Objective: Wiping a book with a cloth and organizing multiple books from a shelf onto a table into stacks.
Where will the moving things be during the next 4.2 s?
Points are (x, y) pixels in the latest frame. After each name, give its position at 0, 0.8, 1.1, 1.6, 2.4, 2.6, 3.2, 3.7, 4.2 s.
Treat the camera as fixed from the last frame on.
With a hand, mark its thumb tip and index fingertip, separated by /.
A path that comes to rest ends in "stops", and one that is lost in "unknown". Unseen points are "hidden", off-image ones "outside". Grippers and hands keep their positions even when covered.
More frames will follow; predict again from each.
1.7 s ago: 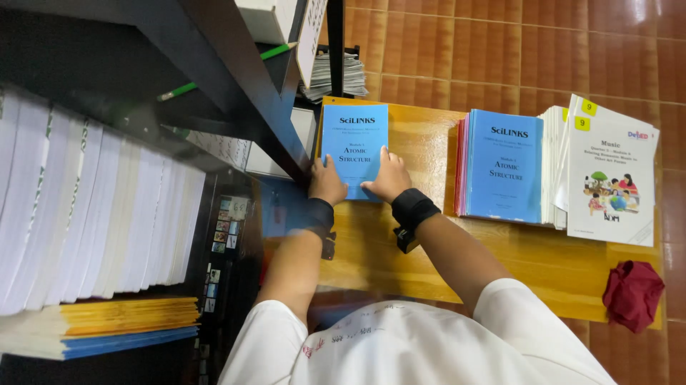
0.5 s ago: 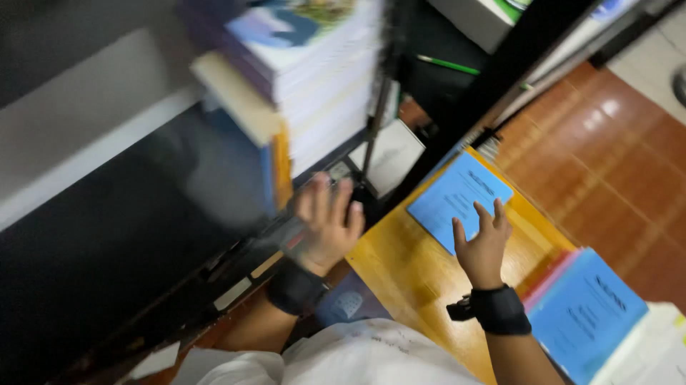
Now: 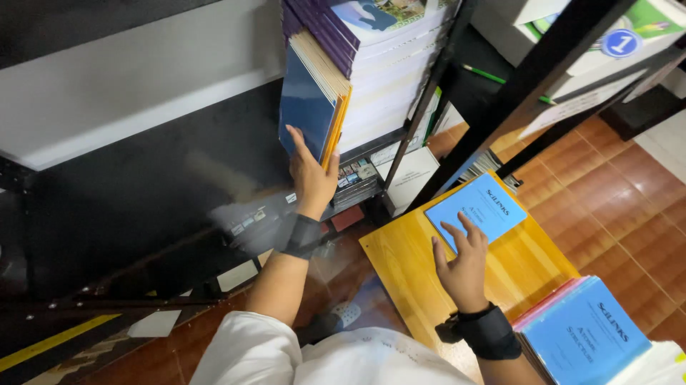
blue SciLINKS Atomic Structure booklet: (305, 107) (364, 180) (538, 258) (649, 324) (655, 295) (617, 267) (486, 224) (476, 211) (474, 214)
left hand: (335, 152)/(286, 127) (340, 228)/(336, 207) (464, 260)/(464, 221) (575, 306)/(581, 252) (544, 263)/(569, 226) (522, 244)/(540, 209) (459, 219)/(466, 192) (452, 224)/(452, 196) (451, 228)/(455, 199)
right hand: (437, 239)/(444, 224) (459, 283)/(485, 255) (538, 320)/(649, 305) outside (606, 350)/outside (584, 322)/(672, 331) (478, 251)/(506, 244) (457, 234)/(501, 236) (457, 236)/(488, 237)

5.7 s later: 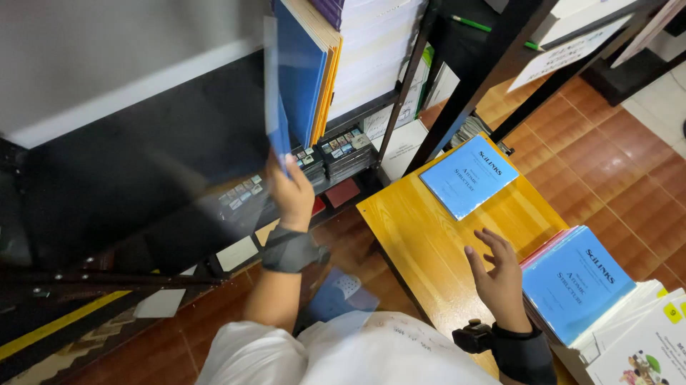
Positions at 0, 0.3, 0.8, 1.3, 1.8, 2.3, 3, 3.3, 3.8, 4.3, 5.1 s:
blue SciLINKS Atomic Structure booklet: (274, 96) (376, 154) (578, 255) (652, 248) (648, 217) (641, 195) (519, 176) (490, 182) (488, 183) (484, 179) (484, 179)
blue SciLINKS Atomic Structure booklet: (300, 75) (300, 75) (300, 75) (300, 75) (300, 75) (300, 75) (300, 75) (300, 75) (300, 75) (300, 75) (328, 86)
left hand: (291, 158)/(281, 135) (351, 200)/(304, 164) (517, 261)/(507, 198) (563, 262)/(559, 199) (554, 233)/(554, 173) (549, 212)/(549, 157) (482, 185)/(487, 152) (460, 189)/(465, 169) (455, 193)/(459, 173) (438, 188)/(446, 174) (356, 137)/(317, 106)
right hand: (468, 249)/(476, 231) (486, 256)/(502, 230) (570, 328)/(637, 305) (613, 317)/outside (605, 285)/(677, 280) (598, 262)/(666, 257) (495, 213)/(533, 204) (469, 213)/(505, 208) (465, 218)/(497, 210) (458, 208)/(485, 187) (426, 254)/(428, 236)

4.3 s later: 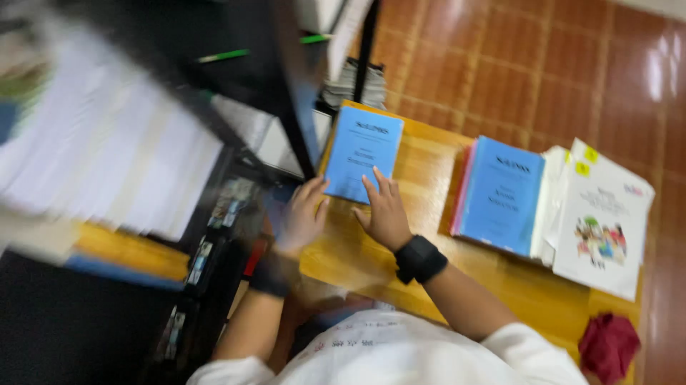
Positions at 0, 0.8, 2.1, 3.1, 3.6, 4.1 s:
blue SciLINKS Atomic Structure booklet: (120, 274) (99, 220) (489, 289) (477, 221) (453, 185) (389, 147)
left hand: (325, 202)/(324, 180) (193, 232)/(110, 244) (421, 329)/(411, 276) (402, 265)/(384, 195) (392, 229)/(370, 166) (366, 165)/(347, 138)
right hand: (355, 212)/(366, 176) (350, 292)/(340, 276) (502, 322)/(571, 281) (480, 276)/(550, 240) (462, 242)/(522, 203) (402, 180)/(421, 151)

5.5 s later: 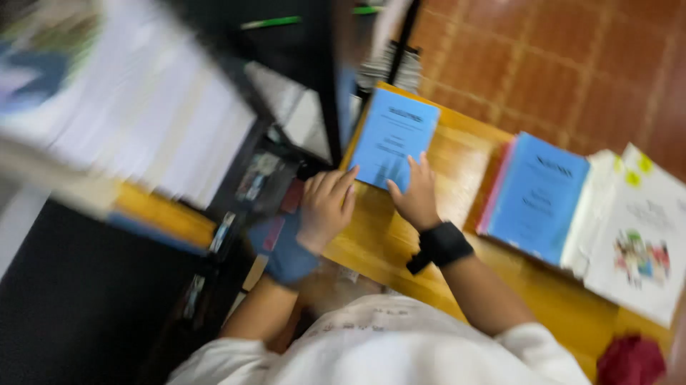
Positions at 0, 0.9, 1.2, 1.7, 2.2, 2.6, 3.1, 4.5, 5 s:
blue SciLINKS Atomic Structure booklet: (155, 235) (89, 209) (94, 291) (428, 354) (563, 288) (550, 265) (534, 245) (406, 141) (401, 141)
left hand: (353, 188)/(356, 168) (190, 229)/(133, 224) (182, 306)/(159, 293) (352, 345)/(360, 296) (470, 297)/(451, 230) (464, 274)/(439, 211) (457, 257)/(435, 189) (385, 164)/(373, 132) (386, 170)/(370, 133)
right hand: (388, 183)/(411, 157) (419, 234)/(432, 210) (417, 249)/(427, 223) (512, 313)/(536, 247) (574, 303)/(634, 269) (556, 286)/(614, 258) (541, 277)/(592, 251) (407, 171)/(434, 154) (402, 176)/(433, 154)

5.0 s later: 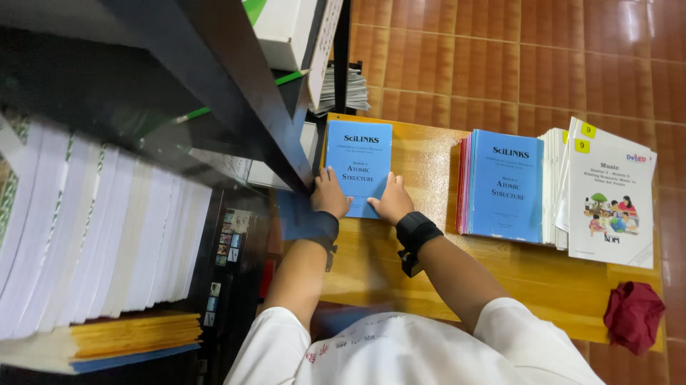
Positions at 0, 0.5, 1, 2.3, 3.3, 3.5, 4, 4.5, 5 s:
blue SciLINKS Atomic Structure booklet: (358, 169) (342, 204) (342, 204) (342, 204) (342, 204) (342, 204) (342, 204) (342, 204) hidden
blue SciLINKS Atomic Structure booklet: (137, 360) (137, 360) (44, 348) outside outside outside (416, 357) (378, 215) (359, 177)
left hand: (351, 199)/(326, 166) (265, 270)/(203, 293) (156, 314)/(81, 343) outside/(423, 327) (395, 353)/(361, 289) (383, 344)/(353, 282) (355, 311)/(330, 257) (357, 220)/(334, 184) (344, 201)/(334, 172)
right hand: (368, 200)/(393, 171) (380, 211)/(396, 177) (371, 264)/(380, 229) (587, 372)/(648, 319) (493, 337)/(536, 304) (480, 336)/(520, 304) (451, 314)/(490, 288) (395, 223)/(422, 193) (366, 203)/(386, 172)

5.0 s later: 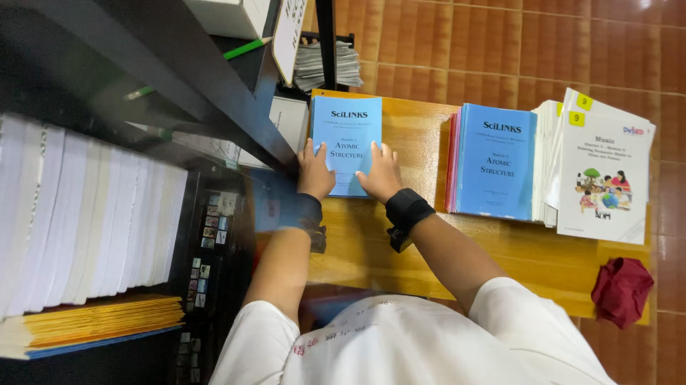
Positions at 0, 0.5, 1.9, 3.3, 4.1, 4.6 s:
blue SciLINKS Atomic Structure booklet: (105, 343) (105, 343) (32, 308) (468, 336) (485, 287) (384, 166)
left hand: (335, 173)/(323, 144) (333, 179)/(317, 150) (155, 330)/(134, 318) (413, 360)/(361, 320) (418, 310)/(371, 263) (355, 201)/(330, 165)
right hand: (357, 174)/(376, 141) (353, 183)/(369, 148) (268, 314)/(251, 303) (503, 329)/(535, 284) (517, 305)/(561, 269) (418, 188)/(434, 160)

